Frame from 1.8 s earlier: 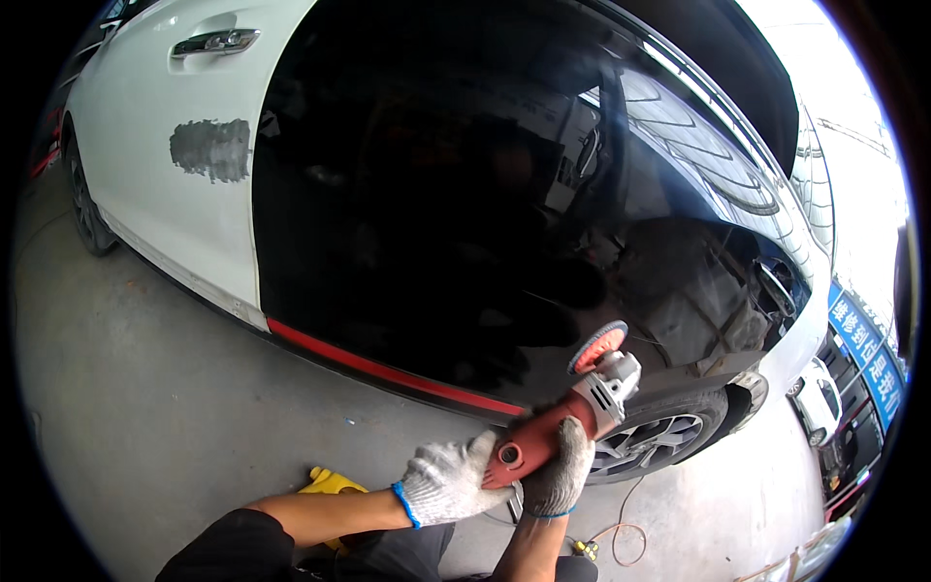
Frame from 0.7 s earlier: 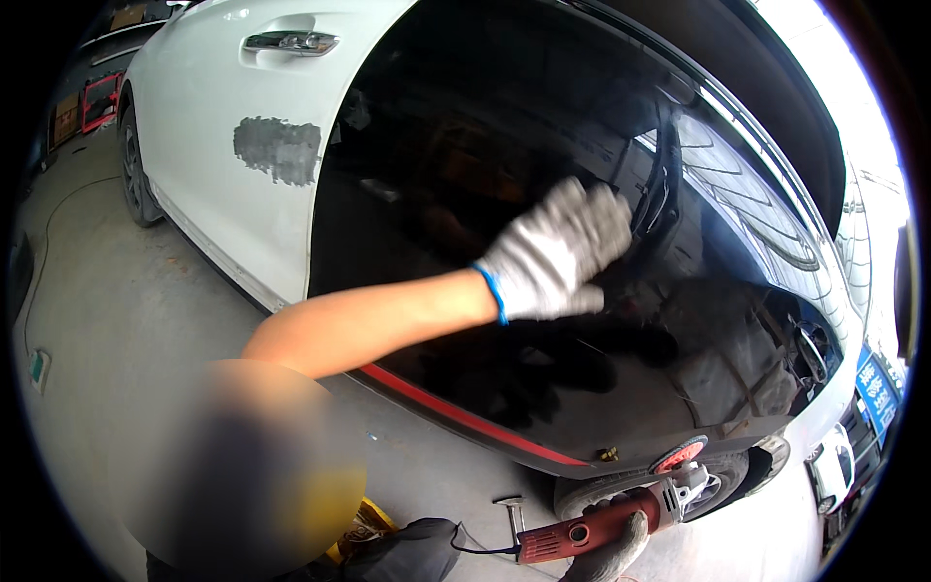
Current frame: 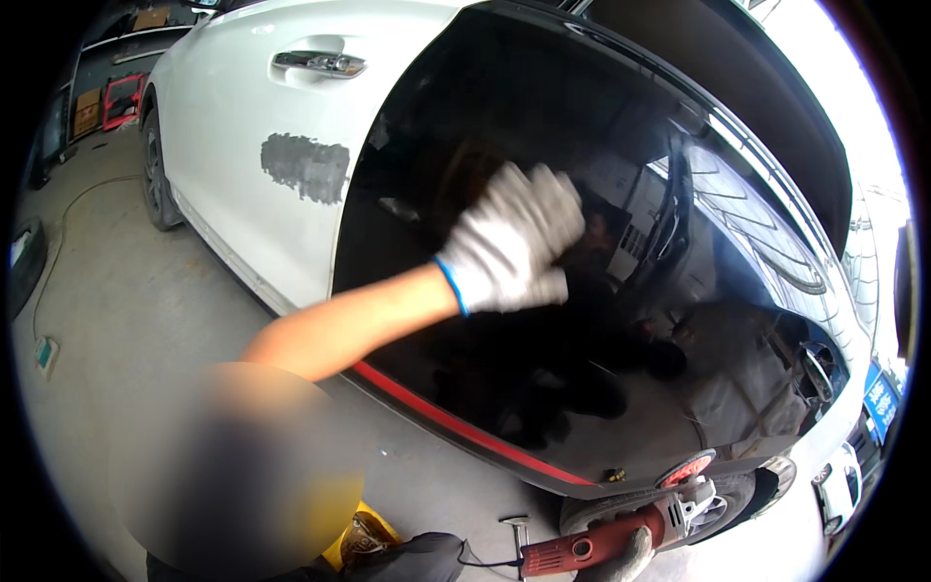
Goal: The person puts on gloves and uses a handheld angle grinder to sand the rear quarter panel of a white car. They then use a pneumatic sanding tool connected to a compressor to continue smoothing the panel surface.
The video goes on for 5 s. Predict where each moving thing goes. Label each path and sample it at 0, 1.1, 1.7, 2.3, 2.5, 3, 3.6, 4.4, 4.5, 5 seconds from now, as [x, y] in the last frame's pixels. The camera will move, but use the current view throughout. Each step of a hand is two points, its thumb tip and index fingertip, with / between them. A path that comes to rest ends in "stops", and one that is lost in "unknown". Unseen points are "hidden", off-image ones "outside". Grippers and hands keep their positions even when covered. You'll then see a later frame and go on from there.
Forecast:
red angle grinder: [626, 530] [603, 528] [614, 539] [619, 545] [611, 538] [598, 511] [652, 528] [732, 388] [728, 378] [673, 333]
left hand: [548, 254]/[548, 183] [589, 387]/[632, 351] [603, 426]/[644, 406] [660, 373]/[689, 332] [676, 307]/[706, 255] [504, 552]/[522, 540] [606, 417]/[630, 378] [626, 362]/[646, 278] [612, 428]/[631, 346] [650, 468]/[633, 403]
right hand: [643, 527]/[647, 500] [608, 531]/[616, 512] [616, 539]/[626, 525] [618, 542]/[631, 530] [612, 537]/[625, 526] [609, 515]/[621, 501] [652, 520]/[671, 505] [714, 386]/[747, 365] [700, 367]/[732, 347] [653, 327]/[700, 332]

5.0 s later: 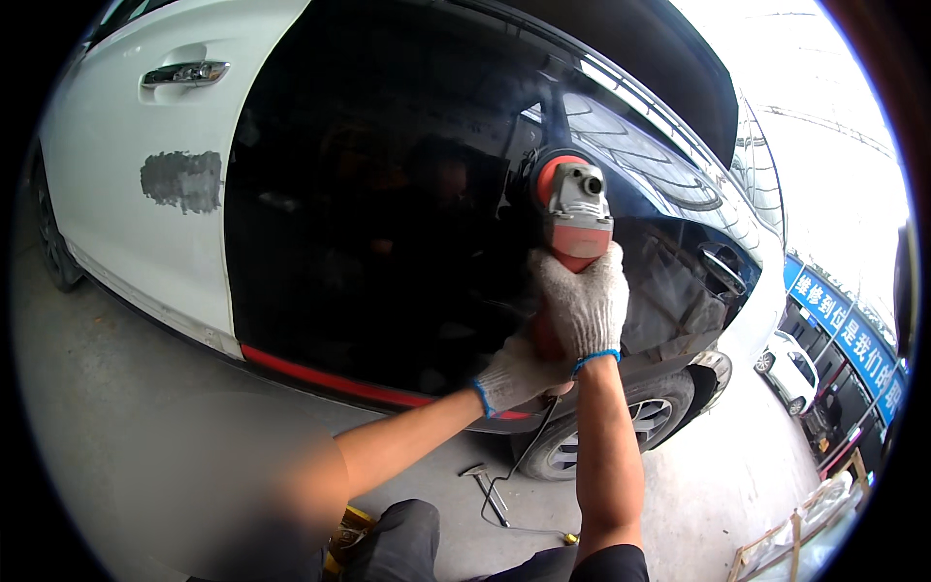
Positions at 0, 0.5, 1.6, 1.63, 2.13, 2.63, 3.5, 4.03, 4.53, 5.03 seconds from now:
red angle grinder: [567, 259] [569, 264] [565, 329] [568, 331] [562, 359] [519, 275] [496, 255] [488, 261] [488, 261] [491, 254]
left hand: [581, 379]/[550, 328] [567, 387]/[552, 329] [513, 426]/[501, 369] [519, 432]/[506, 375] [512, 472]/[482, 424] [432, 355]/[452, 312] [362, 273]/[381, 272] [356, 275]/[375, 272] [358, 267]/[374, 263] [366, 259]/[381, 255]
right hand: [544, 254]/[590, 252] [538, 263]/[588, 257] [545, 326]/[557, 308] [553, 336]/[564, 316] [556, 355]/[569, 339] [493, 245]/[510, 272] [498, 213]/[499, 246] [473, 228]/[486, 255] [486, 224]/[489, 252] [483, 222]/[488, 250]

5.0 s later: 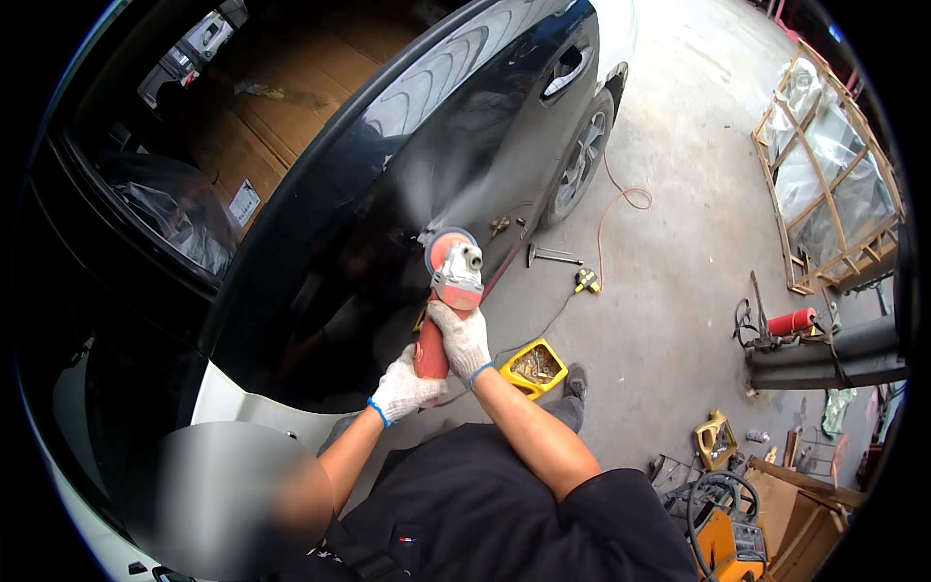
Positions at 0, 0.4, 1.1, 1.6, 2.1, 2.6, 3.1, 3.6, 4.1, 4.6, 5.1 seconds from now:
red angle grinder: [448, 300] [452, 298] [453, 294] [439, 297] [447, 313] [450, 311] [454, 300] [453, 305] [460, 320] [600, 318] [723, 234]
left hand: [446, 383]/[424, 354] [450, 382]/[431, 357] [449, 379]/[430, 350] [444, 388]/[423, 360] [446, 396]/[428, 367] [449, 391]/[429, 362] [449, 381]/[429, 349] [449, 388]/[427, 355] [464, 392]/[440, 361] [570, 386]/[565, 346] [724, 282]/[708, 281]
right hand: [434, 306]/[442, 295] [437, 303]/[444, 290] [436, 297]/[447, 287] [426, 310]/[433, 295] [435, 317]/[441, 305] [436, 313]/[446, 304] [442, 306]/[447, 295] [441, 311]/[448, 301] [458, 319]/[462, 307] [610, 300]/[609, 293] [734, 226]/[718, 220]

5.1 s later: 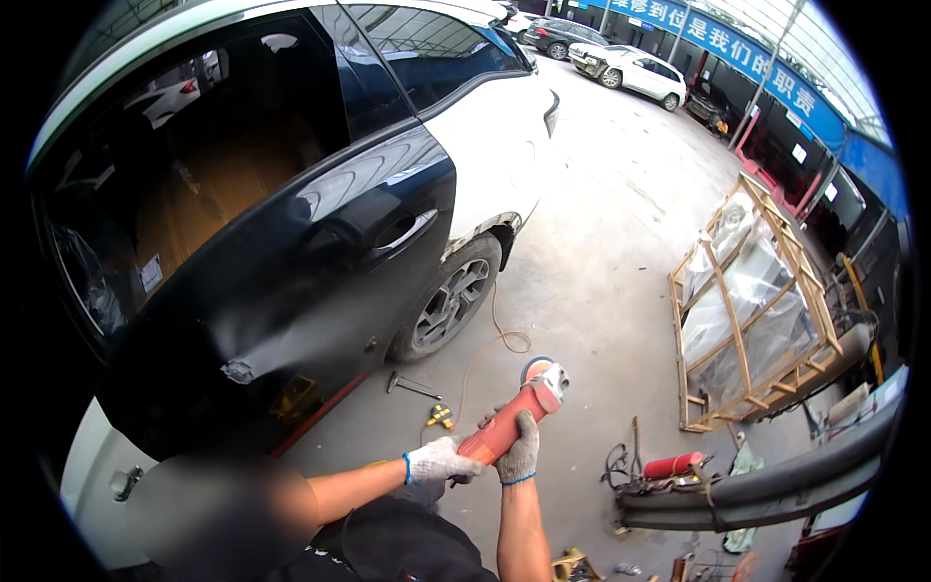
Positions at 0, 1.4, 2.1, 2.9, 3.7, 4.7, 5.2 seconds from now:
red angle grinder: [512, 418] [676, 251] [547, 332] [539, 339] stops
yellow extension socket with orange cord: [439, 418] [541, 363] [562, 361] stops
left hand: [485, 468]/[482, 459] [598, 309]/[597, 308] [505, 486]/[498, 489] [550, 481]/[549, 487] [603, 497]/[601, 496] outside unknown
right hand: [523, 413]/[517, 401] [676, 244]/[671, 250] [558, 342]/[558, 328] [511, 346]/[514, 351] [459, 439]/[466, 437] outside outside

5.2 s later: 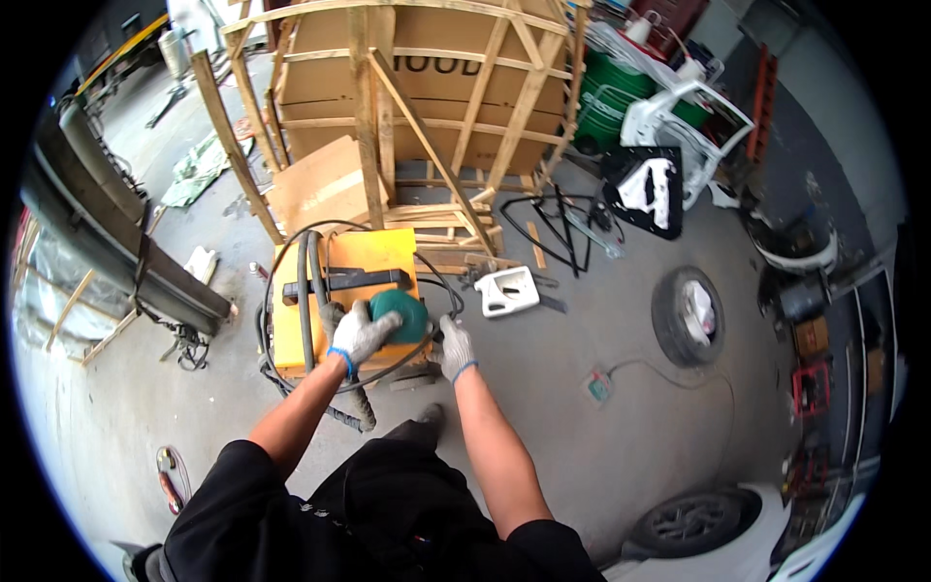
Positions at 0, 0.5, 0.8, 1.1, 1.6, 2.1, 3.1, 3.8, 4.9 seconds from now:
yellow spot welder on cart: [346, 306] [346, 306] [346, 306] [346, 306] [350, 314] [364, 319] stops
green power plug with black cord: [397, 316] [491, 319] [545, 230] [683, 279] [660, 390] [642, 367] [599, 388] [594, 391] hidden
left hand: [395, 318]/[370, 315] [332, 379]/[316, 374] [363, 267]/[365, 252] [416, 295]/[401, 252] [354, 291]/[348, 282] [631, 390]/[623, 381] [555, 398]/[552, 396] [535, 400]/[529, 396] [497, 518]/[490, 520]
right hand: [442, 321]/[436, 325] [498, 248]/[497, 261] [577, 180]/[573, 190] [704, 246]/[704, 252] [651, 362]/[650, 359] [640, 386]/[635, 379] [604, 387]/[620, 391] [596, 385]/[613, 391] [428, 363]/[416, 347]

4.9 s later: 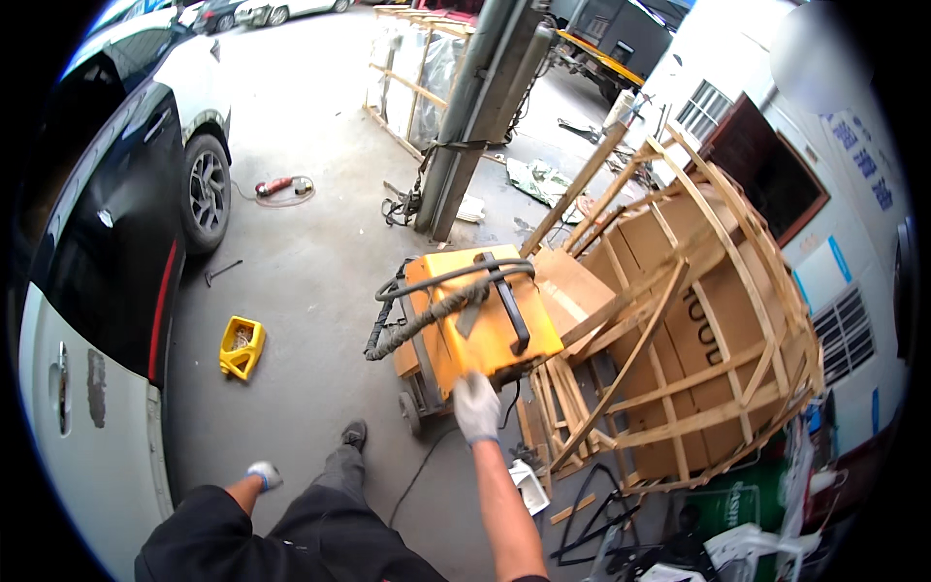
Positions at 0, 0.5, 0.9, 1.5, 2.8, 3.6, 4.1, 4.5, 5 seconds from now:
ground clamp with black cable: hidden hidden hidden hidden [323, 153] [351, 124] [427, 137] [438, 139] [302, 162]
black welding gun with cable: hidden hidden hidden hidden hidden [482, 277] [530, 210] [385, 225] [178, 110]
left hand: [279, 478]/[275, 474] [254, 440]/[253, 441] [266, 445]/[264, 443] [271, 562]/[274, 567] [318, 154]/[320, 147] [359, 136]/[359, 136] [420, 145]/[418, 143] [424, 144]/[422, 146] [289, 154]/[295, 160]
right hand: [461, 382]/[470, 374] [415, 272]/[426, 268] [391, 305]/[400, 297] [511, 288]/[510, 289] [307, 183]/[314, 176] [526, 295]/[534, 304] [381, 193]/[392, 213] [313, 209]/[313, 219] [230, 135]/[232, 139]

